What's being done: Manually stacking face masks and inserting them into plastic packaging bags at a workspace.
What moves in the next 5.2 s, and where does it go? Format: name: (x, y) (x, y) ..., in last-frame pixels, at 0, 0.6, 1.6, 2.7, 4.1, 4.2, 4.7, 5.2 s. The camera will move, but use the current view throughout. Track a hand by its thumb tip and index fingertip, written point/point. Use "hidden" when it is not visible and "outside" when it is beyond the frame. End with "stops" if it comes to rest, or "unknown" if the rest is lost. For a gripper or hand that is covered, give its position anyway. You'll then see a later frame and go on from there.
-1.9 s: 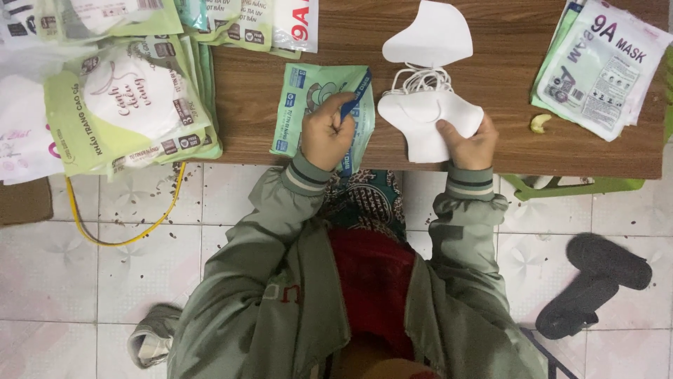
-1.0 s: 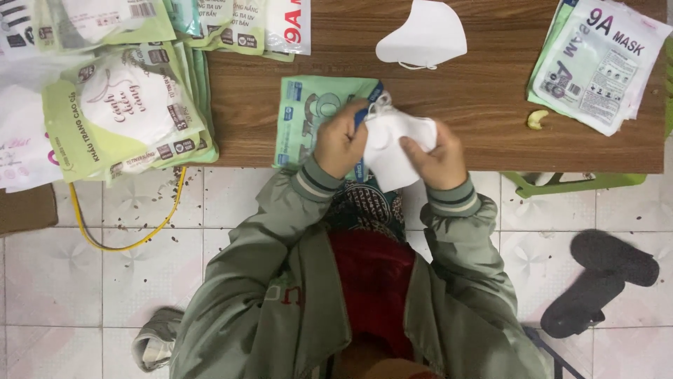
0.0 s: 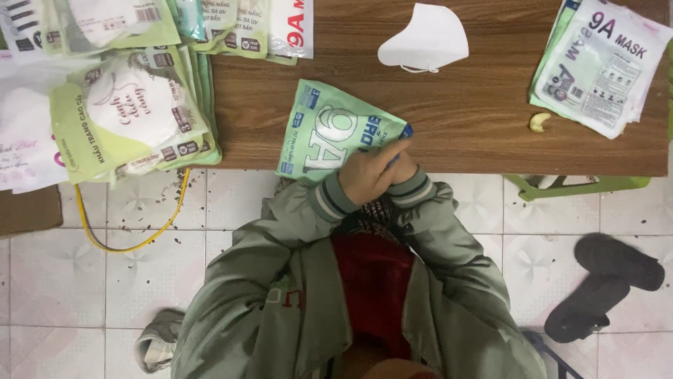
green Bao An plastic bag: (339, 133) (380, 144) (70, 132) (93, 95) stops
white face mask: (427, 40) (427, 40) (427, 40) (427, 40) (370, 100) (376, 95) stops
left hand: (393, 158)/(410, 136) (353, 148)/(352, 123) (8, 149)/outside (299, 150)/(300, 127) (358, 71)/(366, 75) (362, 71)/(367, 76) (353, 58)/(365, 56) (351, 53)/(362, 57)
right hand: (388, 145)/(387, 128) (415, 137)/(416, 116) (399, 135)/(393, 119) (436, 69)/(437, 65) (384, 73)/(391, 55) (393, 63)/(397, 46) (420, 31)/(421, 26) outside

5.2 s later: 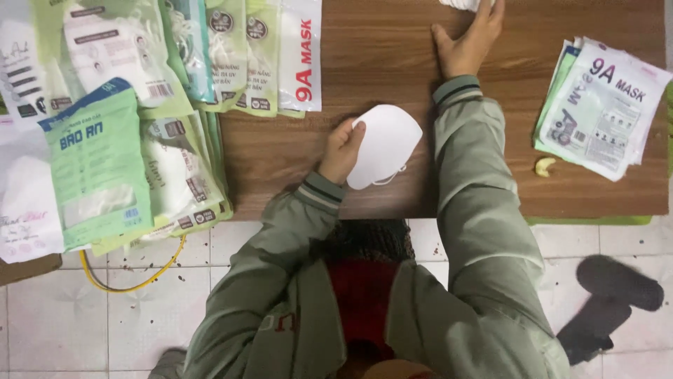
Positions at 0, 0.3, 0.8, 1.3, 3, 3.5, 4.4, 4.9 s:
white face mask: (383, 144) (383, 145) (379, 147) (378, 143) (378, 145) (355, 168) hidden hidden
large pile of white masks: (463, 3) outside (475, 1) (476, 87) (459, 118) stops
left hand: (362, 123)/(372, 124) (360, 124)/(371, 125) (356, 128)/(367, 125) (354, 127)/(363, 123) (355, 129)/(365, 125) (361, 134)/(369, 132) (362, 135)/(370, 145) (363, 135)/(370, 131)
right hand: (433, 25)/outside outside (473, 35)/(475, 21) (477, 132)/(478, 112) unknown

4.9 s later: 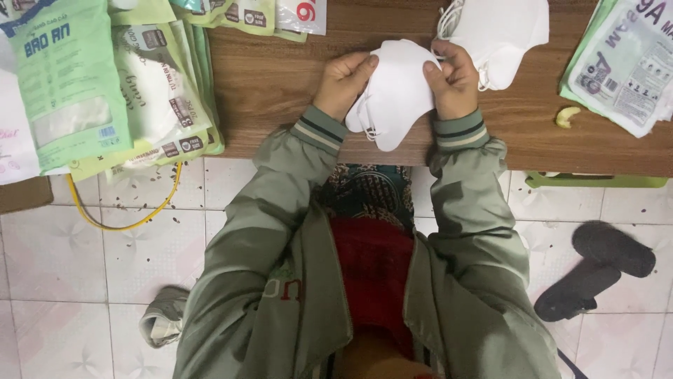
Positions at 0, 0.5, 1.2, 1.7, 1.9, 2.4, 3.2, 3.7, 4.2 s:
large pile of white masks: (496, 34) (496, 34) (496, 34) (496, 34) (496, 34) (496, 34) (468, 23) outside (502, 30)
white face mask: (399, 92) (393, 103) (395, 101) (393, 100) (392, 99) (394, 81) stops
left hand: (375, 60)/(383, 57) (376, 65)/(382, 63) (380, 67)/(390, 62) (382, 69)/(392, 70) (381, 69)/(390, 68) (367, 52)/(375, 53) (367, 45)/(375, 45) stops
right hand: (426, 64)/(432, 48) (425, 101)/(420, 83) (430, 72)/(433, 72) (418, 70)/(420, 69) (415, 70)/(417, 67) (516, 32)/(520, 26) (469, 22)/outside (541, 19)/outside (581, 17)/outside

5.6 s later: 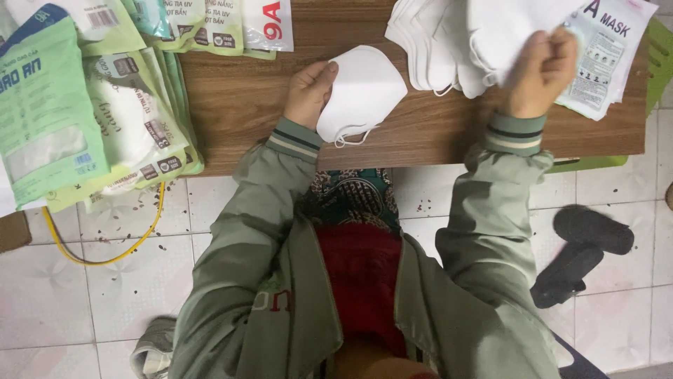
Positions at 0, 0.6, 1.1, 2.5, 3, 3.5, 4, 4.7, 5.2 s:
white face mask: (512, 29) (454, 44) (359, 82) (361, 101) (361, 104) (370, 97) (368, 99) (365, 95) (363, 96)
white face mask: hidden hidden hidden hidden hidden hidden (476, 45) (431, 58) (428, 61)
left hand: (335, 65)/(343, 65) (337, 65)/(345, 65) (336, 69)/(341, 61) (344, 74)/(357, 74) (349, 78)/(358, 74) (347, 74)/(353, 74) stops
right hand: (540, 34)/(540, 38) (472, 54)/(476, 54) (373, 113)/(378, 85) (379, 66)/(383, 64) (374, 67)/(378, 65) (459, 56)/(457, 52) (459, 71)/(474, 50) (429, 68)/(431, 63) (418, 67)/(448, 21)

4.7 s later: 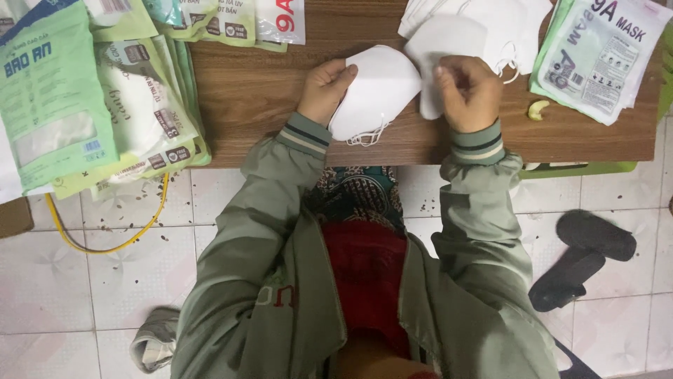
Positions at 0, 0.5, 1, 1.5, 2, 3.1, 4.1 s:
white face mask: (444, 55) (439, 58) (439, 67) (464, 61) (381, 84) (374, 88) (374, 88)
right hand: (441, 65)/(443, 60) (429, 65)/(462, 18) (462, 45)/(468, 26) (512, 33)/(520, 35) (414, 55)/(420, 56) (455, 60)/(460, 52) (467, 67)/(463, 57)

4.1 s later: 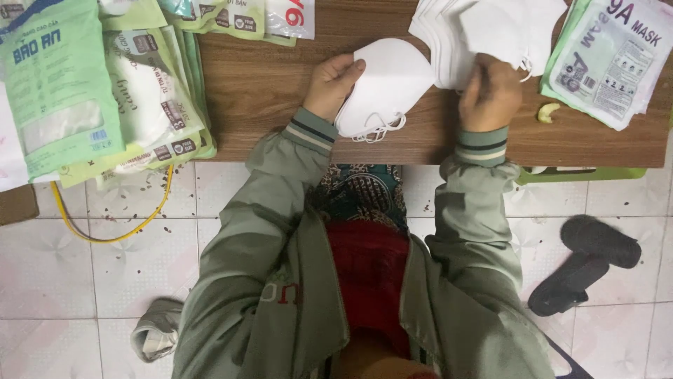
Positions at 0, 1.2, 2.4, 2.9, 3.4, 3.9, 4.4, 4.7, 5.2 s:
white face mask: (505, 32) (473, 53) (390, 81) (384, 85) (387, 87) (387, 91) (385, 83) stops
white face mask: hidden hidden (505, 41) (505, 41) (505, 41) (505, 41) (505, 41) (508, 39) (476, 43)
left hand: (363, 63)/(369, 61) (361, 63)/(367, 59) (364, 65)/(370, 59) (363, 64)/(370, 59) (372, 75)/(369, 39) (376, 85)/(386, 76) (369, 77)/(377, 64) (368, 78)/(376, 64) (369, 69)/(375, 62)
right hand: (480, 67)/(477, 56) (508, 40)/(511, 38) (419, 61)/(424, 59) (411, 66)/(426, 53) (415, 65)/(422, 52) (412, 67)/(420, 56) (489, 74)/(504, 58) (485, 81)/(503, 60) (467, 87)/(469, 76)

